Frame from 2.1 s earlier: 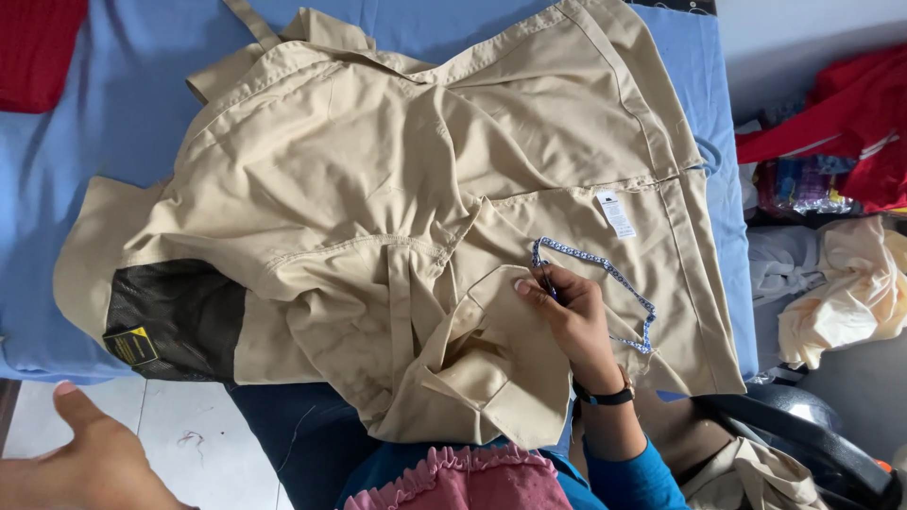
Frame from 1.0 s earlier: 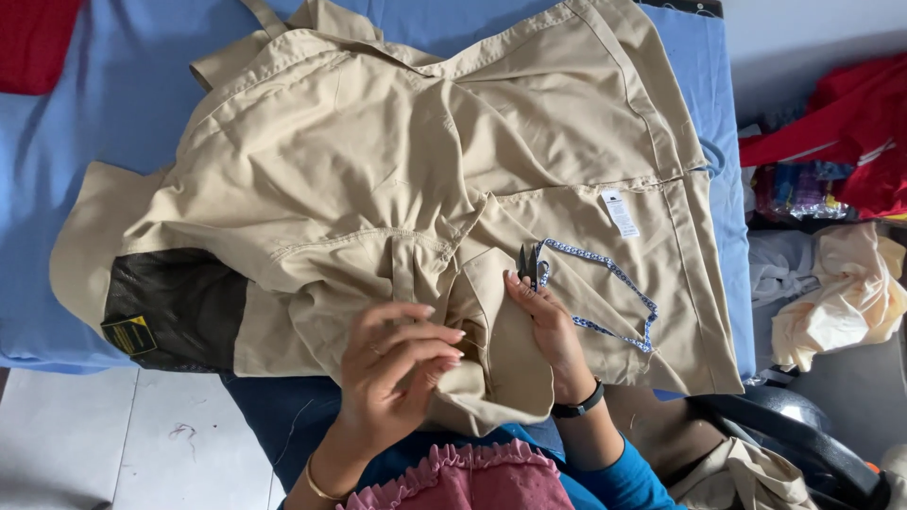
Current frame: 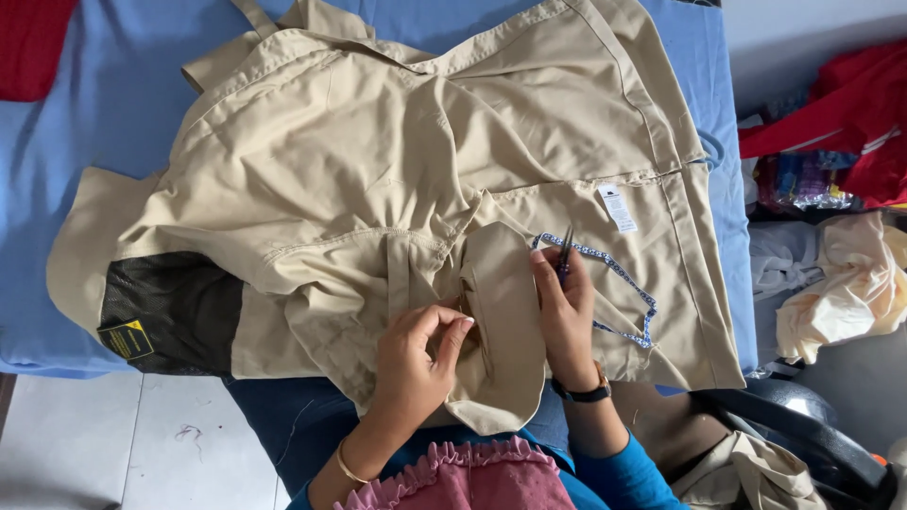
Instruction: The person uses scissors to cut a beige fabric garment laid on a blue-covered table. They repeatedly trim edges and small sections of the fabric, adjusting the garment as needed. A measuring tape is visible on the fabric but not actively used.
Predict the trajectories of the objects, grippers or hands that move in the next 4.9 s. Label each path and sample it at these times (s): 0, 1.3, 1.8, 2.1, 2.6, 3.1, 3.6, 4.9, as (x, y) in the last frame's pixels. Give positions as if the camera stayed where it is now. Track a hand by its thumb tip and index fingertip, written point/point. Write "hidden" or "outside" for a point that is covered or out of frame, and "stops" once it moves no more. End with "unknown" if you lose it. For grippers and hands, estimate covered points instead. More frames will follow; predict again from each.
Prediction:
black thread snips with blue patterned cord: (564, 259) (499, 335) (562, 298) (548, 299) (555, 300) (564, 347) (526, 370) (526, 343)
left hand: (467, 322)/(463, 330) (466, 332)/(469, 342) (395, 412)/(406, 413) (383, 398)/(421, 396) (393, 381)/(400, 324) (351, 322)/(353, 304) (436, 339)/(426, 318) (382, 323)/(391, 336)
right hand: (541, 256)/(536, 261) (486, 336)/(514, 348) (506, 324)/(528, 281) (491, 322)/(540, 314) (521, 313)/(546, 315) (497, 340)/(544, 353) (481, 352)/(515, 373) (478, 341)/(514, 349)

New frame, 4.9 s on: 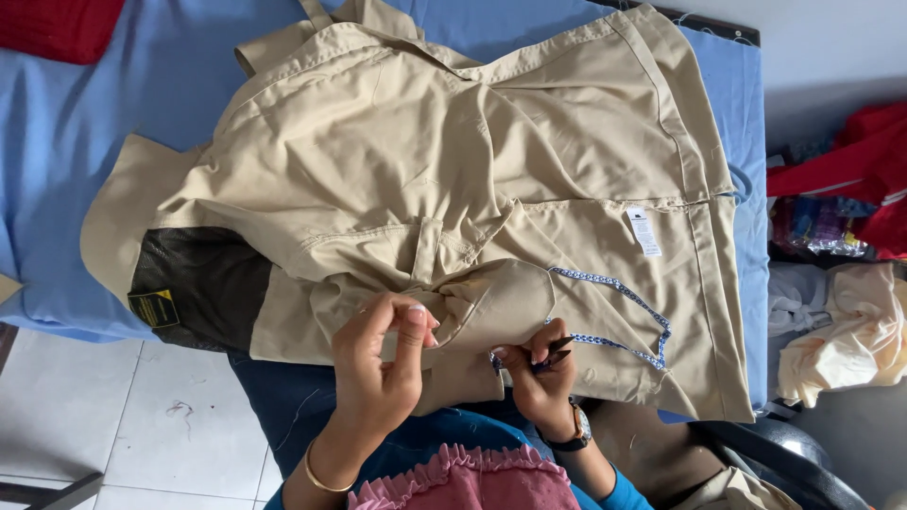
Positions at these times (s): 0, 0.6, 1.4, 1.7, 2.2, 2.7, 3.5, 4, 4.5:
black thread snips with blue patterned cord: (550, 353) (559, 305) (569, 308) (579, 334) (543, 330) (512, 337) (519, 330) (523, 332) (516, 306)
left hand: (426, 316)/(429, 331) (468, 329)/(462, 317) (474, 334)/(462, 304) (470, 324)/(466, 316) (479, 329)/(474, 312) (476, 325)/(478, 316) (485, 325)/(481, 320) (485, 326)/(480, 320) (463, 309)/(461, 307)
right hand: (502, 346)/(538, 358) (507, 318)/(525, 315) (515, 312)/(551, 320) (535, 306)/(571, 305) (495, 314)/(541, 323) (506, 345)/(508, 345) (503, 331)/(518, 332) (506, 329)/(521, 333) (512, 310)/(507, 324)

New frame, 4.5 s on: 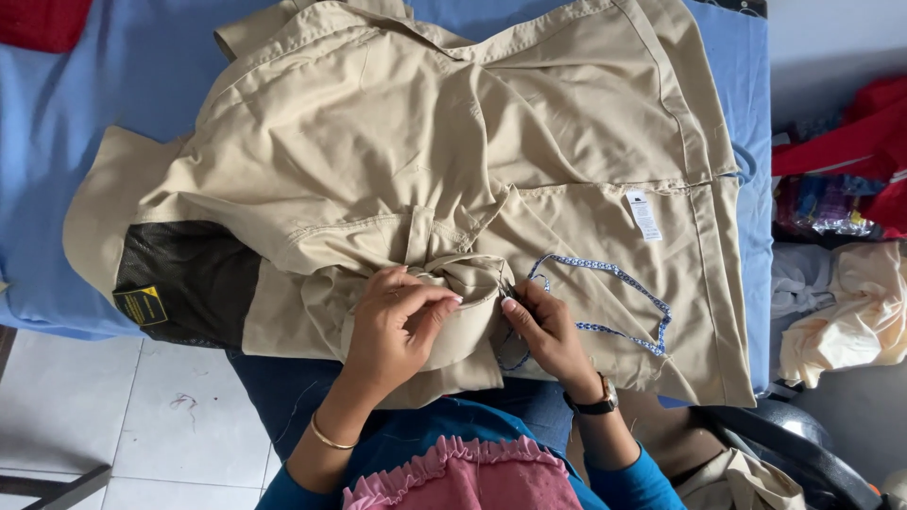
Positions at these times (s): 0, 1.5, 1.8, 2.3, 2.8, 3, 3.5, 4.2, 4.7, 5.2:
black thread snips with blue patterned cord: (512, 296) (486, 340) (562, 312) (558, 292) (554, 337) (526, 313) (560, 299) (501, 335) stops
left hand: (456, 301)/(454, 299) (386, 340)/(398, 355) (304, 375)/(287, 370) (406, 344)/(379, 293) (420, 344)/(402, 301) (436, 332)/(420, 288) (426, 348)/(381, 310) (429, 353)/(430, 318) (438, 359)/(439, 325) (436, 357)/(440, 326)
right hand: (507, 300)/(503, 314) (463, 347)/(480, 332) (530, 316)/(543, 294) (526, 294)/(528, 301) (513, 333)/(522, 323) (485, 303)/(484, 299) (522, 289)/(516, 298) (477, 351)/(492, 320) (470, 344)/(495, 324) (470, 349)/(494, 329)

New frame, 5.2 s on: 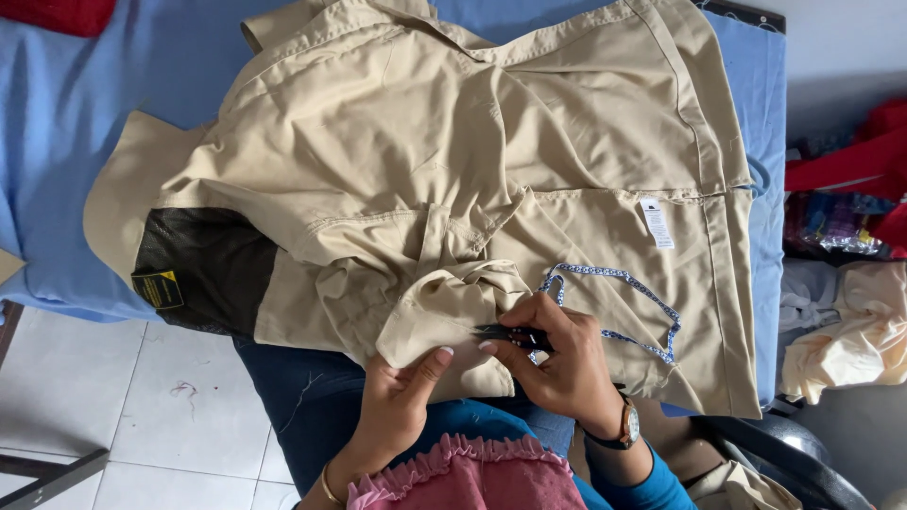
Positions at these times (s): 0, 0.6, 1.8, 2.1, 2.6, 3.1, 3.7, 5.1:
black thread snips with blue patterned cord: (513, 336) (521, 349) (503, 338) (499, 341) (500, 342) (519, 338) (473, 349) (479, 350)
left hand: (449, 354)/(453, 323) (446, 349)/(453, 317) (452, 364)/(462, 340) (446, 357)/(456, 340) (443, 355)/(458, 339) (427, 352)/(438, 334) (426, 364)/(430, 347) (430, 364)/(441, 353)
right hand: (484, 346)/(508, 328) (487, 373)/(508, 330) (477, 357)/(494, 329) (473, 354)/(491, 337) (473, 353)/(494, 336) (486, 355)/(506, 327) (456, 358)/(476, 341) (470, 355)/(484, 347)

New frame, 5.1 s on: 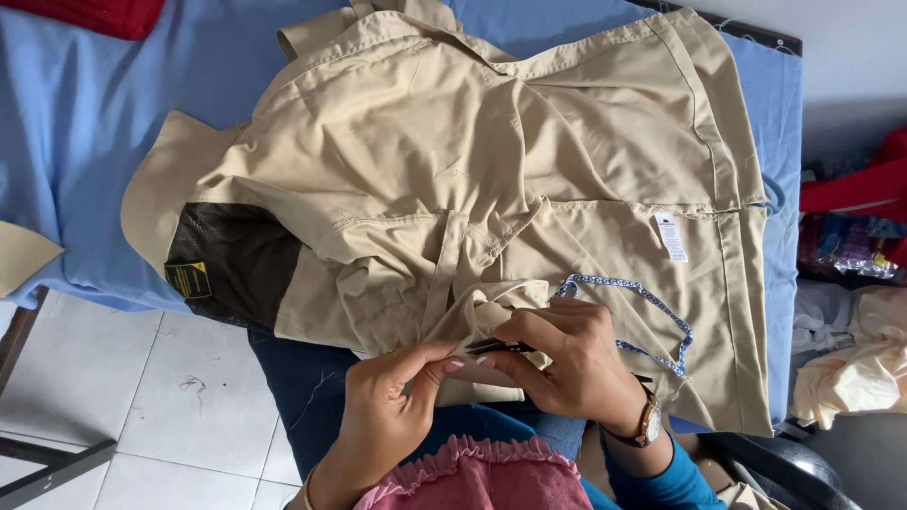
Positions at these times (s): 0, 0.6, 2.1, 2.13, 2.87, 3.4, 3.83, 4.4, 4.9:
beige shirt: (466, 210) (466, 210) (490, 202) (491, 203) (502, 198) stops
black thread snips with blue patterned cord: (497, 346) (502, 348) (575, 377) (571, 372) (579, 365) (568, 362) stops
left hand: (447, 359)/(458, 349) (446, 357)/(461, 349) (492, 331)/(488, 316) (499, 331)/(495, 318) (548, 349)/(551, 343) (538, 348)/(541, 344) (531, 347)/(533, 347) stops
right hand: (489, 350)/(501, 343) (490, 352)/(508, 341) (566, 380)/(557, 364) (558, 380)/(553, 358) (555, 363)/(567, 370) (550, 366)/(561, 376) (546, 363)/(556, 374) (542, 362)/(546, 369) (543, 364)/(551, 367)

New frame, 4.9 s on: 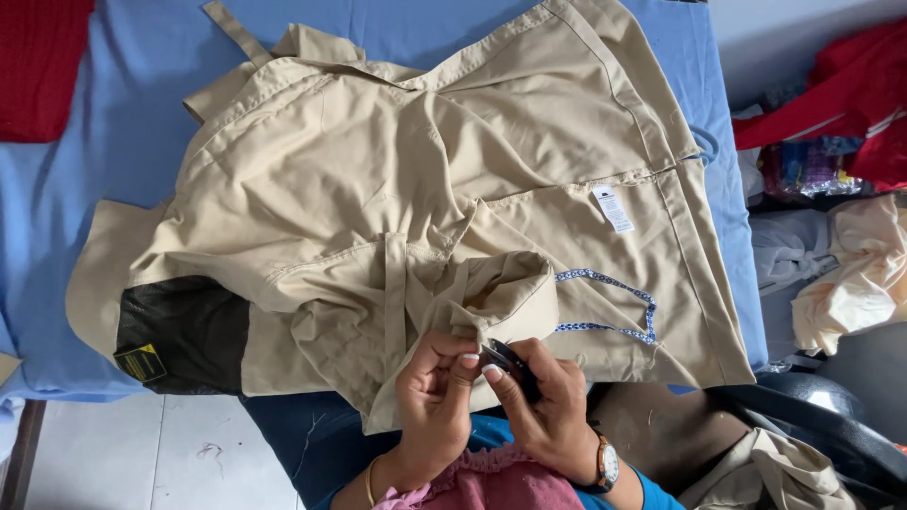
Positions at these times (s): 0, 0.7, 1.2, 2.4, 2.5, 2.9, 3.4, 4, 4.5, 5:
beige shirt: (415, 220) (416, 222) (410, 226) (408, 227) (407, 230) (398, 233) (401, 234) (393, 236) (396, 236) (384, 236)
black thread snips with blue patterned cord: (512, 367) (552, 387) (535, 337) (521, 304) (534, 313) (558, 315) (543, 274) (524, 288) (441, 340) (458, 348)
left hand: (473, 357)/(477, 354) (434, 346)/(442, 342) (318, 375)/(334, 382) (354, 357)/(344, 356) (346, 370)/(337, 346) (312, 362)/(335, 331) (263, 293)/(309, 284) (377, 368)/(294, 278) (293, 372)/(314, 355) (372, 379)/(394, 340)
right hand: (490, 371)/(502, 371) (534, 390)/(550, 390) (504, 338)/(495, 328) (505, 313)/(505, 302) (505, 323)/(506, 307) (510, 315)/(502, 309) (524, 266)/(497, 290) (483, 277)/(452, 289) (405, 384)/(395, 336) (413, 384)/(412, 355)

